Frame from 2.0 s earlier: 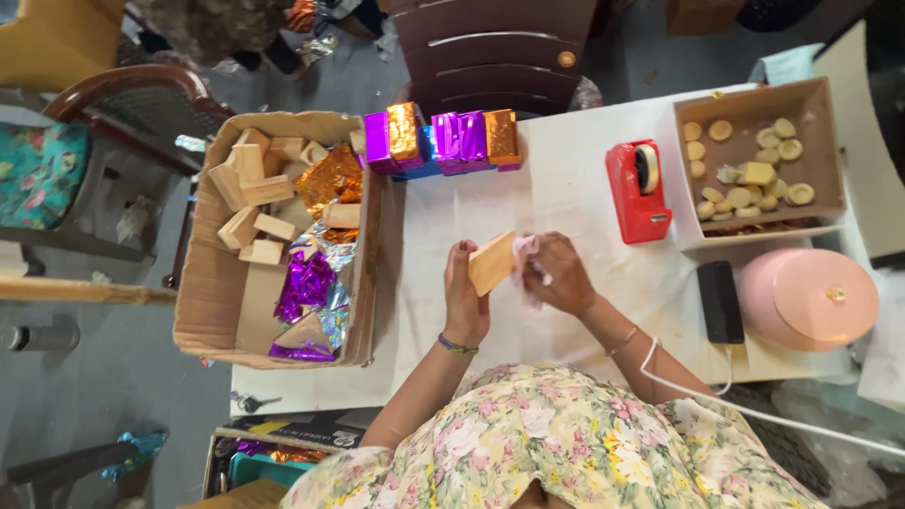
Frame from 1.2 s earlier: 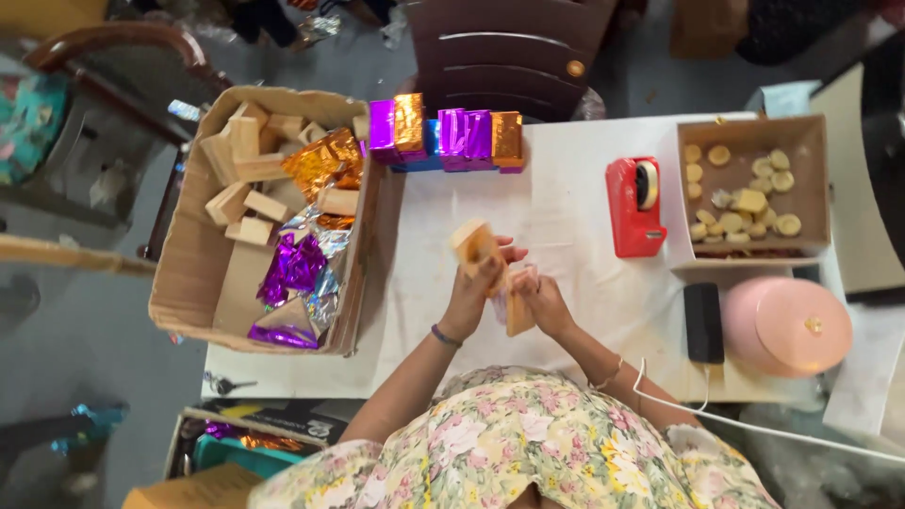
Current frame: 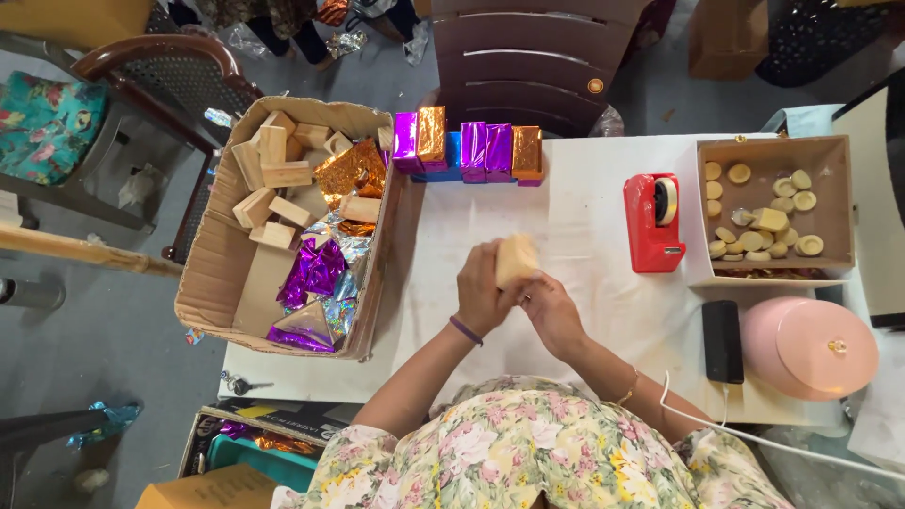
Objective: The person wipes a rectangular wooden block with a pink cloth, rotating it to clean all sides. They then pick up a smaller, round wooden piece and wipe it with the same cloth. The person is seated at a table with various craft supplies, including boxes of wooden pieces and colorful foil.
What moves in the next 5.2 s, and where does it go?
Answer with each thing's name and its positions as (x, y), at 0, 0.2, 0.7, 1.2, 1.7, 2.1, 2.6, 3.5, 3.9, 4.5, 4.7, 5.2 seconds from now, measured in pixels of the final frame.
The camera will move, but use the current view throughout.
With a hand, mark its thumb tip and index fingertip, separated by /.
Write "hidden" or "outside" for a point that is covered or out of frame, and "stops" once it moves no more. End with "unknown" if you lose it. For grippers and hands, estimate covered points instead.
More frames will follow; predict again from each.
wooden block box with swivel lid: (516, 262) (506, 263) (525, 273) (523, 266) (516, 285) (519, 275) (544, 282) (524, 288) (532, 276) (515, 303) (533, 285) (525, 296)
pink cloth: (519, 281) (520, 276) (528, 283) (537, 290) (524, 295) (533, 290) (532, 293) (530, 298) (540, 306) (533, 275) (557, 260) (552, 278)
left hand: (529, 273)/(504, 240) (507, 249)/(512, 247) (531, 282)/(512, 248) (527, 263)/(524, 246) (518, 261)/(528, 275) (528, 284)/(521, 251) (547, 292)/(528, 248) (529, 274)/(528, 261) (536, 286)/(524, 248) (519, 270)/(531, 289) (541, 283)/(529, 268) (537, 290)/(540, 291)
right hand: (522, 286)/(517, 285) (521, 292)/(523, 293) (523, 291)/(513, 284) (526, 289)/(525, 290) (524, 301)/(529, 301) (527, 302)/(527, 298) (537, 294)/(528, 296) (532, 306)/(536, 305) (538, 283)/(526, 290) (543, 293)/(536, 285) (550, 274)/(551, 269) (548, 290)/(550, 289)

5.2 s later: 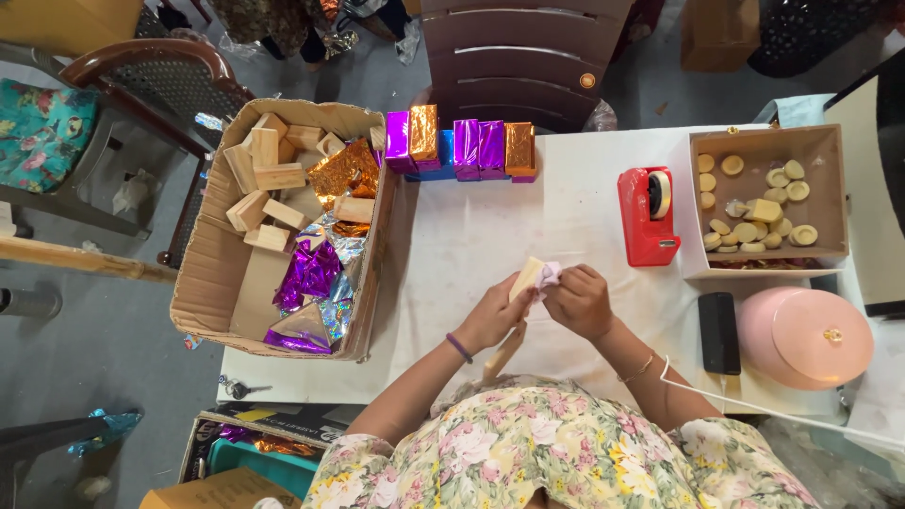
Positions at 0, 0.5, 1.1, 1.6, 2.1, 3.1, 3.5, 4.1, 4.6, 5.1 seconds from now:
wooden block box with swivel lid: (522, 294) (524, 293) (509, 289) (519, 268) (542, 265) (523, 287) (521, 290) (534, 269) (533, 267) (513, 259)
pink cloth: (549, 276) (550, 279) (520, 289) (533, 292) (537, 287) (546, 276) (557, 270) (553, 274) (553, 273) (624, 262)
left hand: (534, 288)/(538, 288) (534, 297)/(531, 265) (501, 265)/(519, 266) (522, 272)/(514, 241) (543, 276)/(525, 237) (527, 262)/(534, 266) (538, 277)/(536, 285) (527, 299)/(523, 244) (525, 295)/(526, 245) (516, 264)/(510, 255)
right hand: (545, 288)/(547, 287) (544, 291)/(549, 290) (530, 306)/(528, 297) (522, 303)/(516, 296) (541, 282)/(531, 281) (539, 286)/(538, 272) (552, 278)/(558, 256) (546, 272)/(543, 265) (548, 265)/(543, 260) (663, 255)/(634, 240)

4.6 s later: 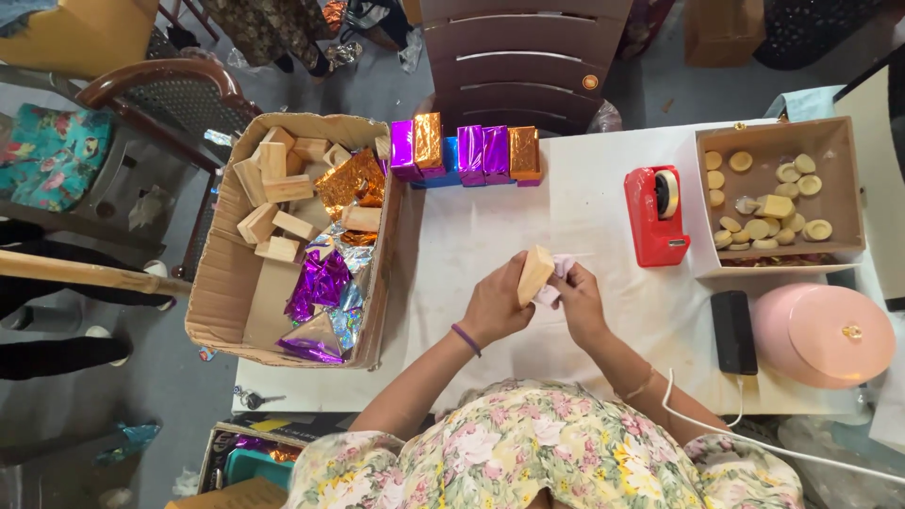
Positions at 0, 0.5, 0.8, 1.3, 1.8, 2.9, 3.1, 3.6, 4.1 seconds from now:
wooden block box with swivel lid: (533, 276) (518, 263) (526, 259) (516, 270) (511, 277) stops
pink cloth: (556, 280) (626, 267) (651, 281) (718, 272) (711, 265) (504, 310) (507, 310) (529, 312) (538, 318)
left hand: (528, 303)/(527, 253) (518, 272)/(513, 262) (507, 276)/(506, 273) (491, 295)/(463, 271) (490, 312)/(469, 286) (491, 283)/(509, 282) (494, 282)/(513, 284) (517, 288)/(524, 264) (518, 301)/(527, 266)
right hand: (550, 272)/(545, 267) (665, 259)/(636, 245) (658, 266)/(659, 259) (760, 252)/(768, 242) (744, 245)/(758, 243) (507, 322)/(501, 298) (515, 326)/(506, 302) (530, 311)/(520, 289) (533, 301)/(525, 291)

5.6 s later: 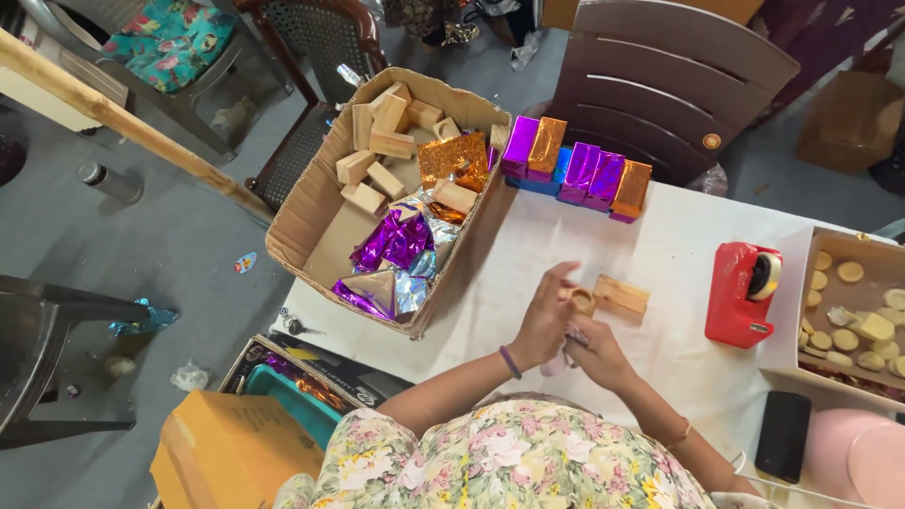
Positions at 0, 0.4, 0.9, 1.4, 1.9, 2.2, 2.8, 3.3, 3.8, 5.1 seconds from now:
pink cloth: (563, 348) (558, 344) (579, 326) (580, 348) (591, 348) (592, 333) (588, 321) (585, 319) (577, 321) (589, 337)
left hand: (565, 290)/(569, 263) (573, 290)/(559, 260) (582, 289)/(568, 249) (604, 324)/(604, 279) (613, 328)/(619, 280) (591, 297)/(598, 285) (583, 295)/(597, 298) (576, 281)/(595, 284) (568, 283)/(601, 282) (581, 301)/(589, 284)
right hand: (569, 345)/(556, 326) (566, 341)/(562, 319) (573, 324)/(567, 308) (580, 342)/(573, 335) (593, 333)/(585, 325) (594, 333)/(594, 310) (585, 334)/(586, 303) (582, 320)/(580, 309) (577, 333)/(574, 314) (579, 340)/(575, 320)

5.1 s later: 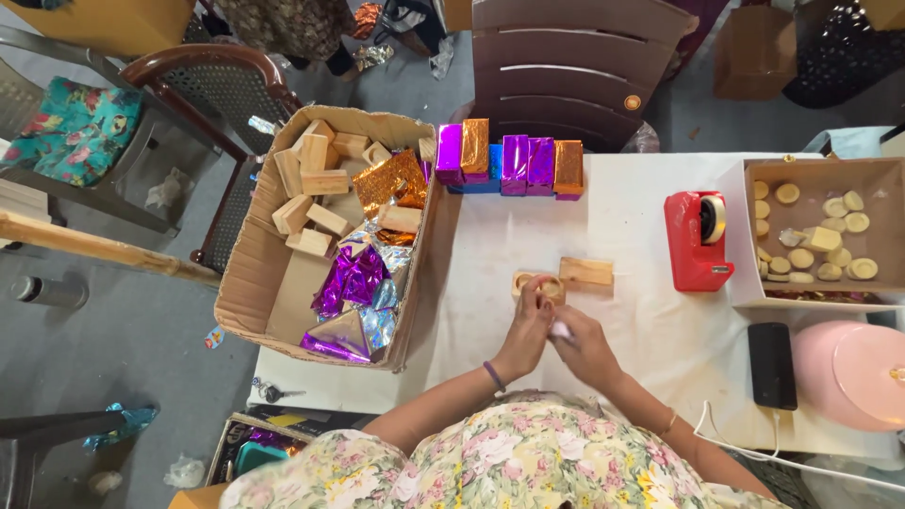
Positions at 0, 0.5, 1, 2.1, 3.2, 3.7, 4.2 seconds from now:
pink cloth: (561, 329) (578, 324) (607, 346) (774, 221) (572, 310) (570, 327) (558, 329)
small round wooden piece: hidden (526, 306) (526, 277) stops
left hand: (544, 298)/(547, 279) (536, 311)/(539, 298) (525, 276)/(522, 272) (525, 323)/(526, 279) (543, 281)/(556, 281) (550, 284)/(563, 281) (528, 274)/(543, 248)
right hand: (553, 335)/(544, 317) (573, 319)/(569, 314) (604, 339)/(600, 333) (756, 216)/(776, 207) (561, 324)/(566, 298) (561, 329)/(556, 313) (559, 327)/(549, 308)

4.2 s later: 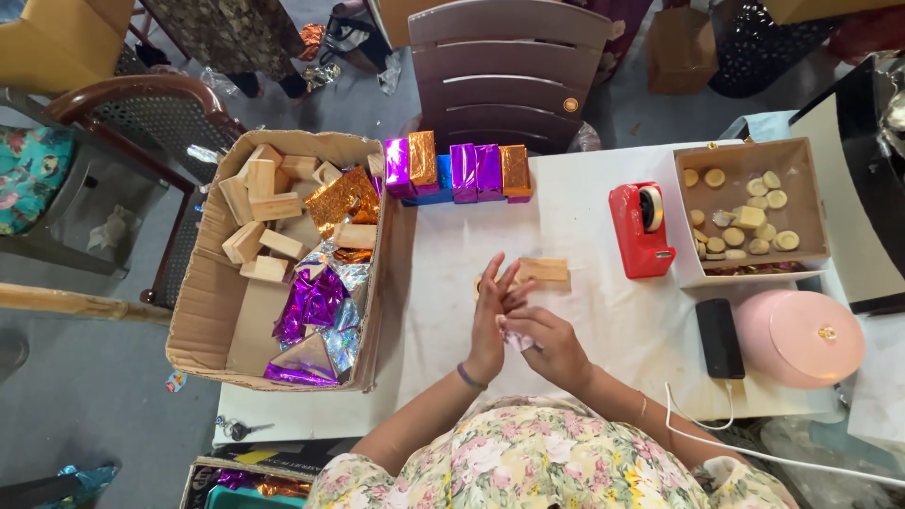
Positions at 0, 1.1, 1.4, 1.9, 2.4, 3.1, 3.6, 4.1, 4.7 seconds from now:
pink cloth: (518, 335) (538, 351) (535, 336) (536, 338) (533, 335) (528, 332) (538, 341) (550, 319) (558, 318)
small round wooden piece: hidden hidden hidden hidden hidden (511, 323) (522, 316) (532, 310) (532, 303)
left hand: (482, 285)/(495, 257) (522, 307)/(529, 281) (539, 313)/(543, 295) (539, 329)/(553, 291) (566, 374)/(571, 329) (509, 290)/(523, 267) (547, 340)/(549, 288) (527, 313)/(539, 302) (529, 311)/(536, 302)
right hand: (518, 333)/(507, 316) (532, 352)/(521, 338) (531, 346)/(519, 326) (529, 340)/(519, 328) (532, 350)/(525, 348) (528, 339)/(515, 314) (528, 340)/(518, 326) (552, 326)/(539, 299) (563, 320)/(547, 305)

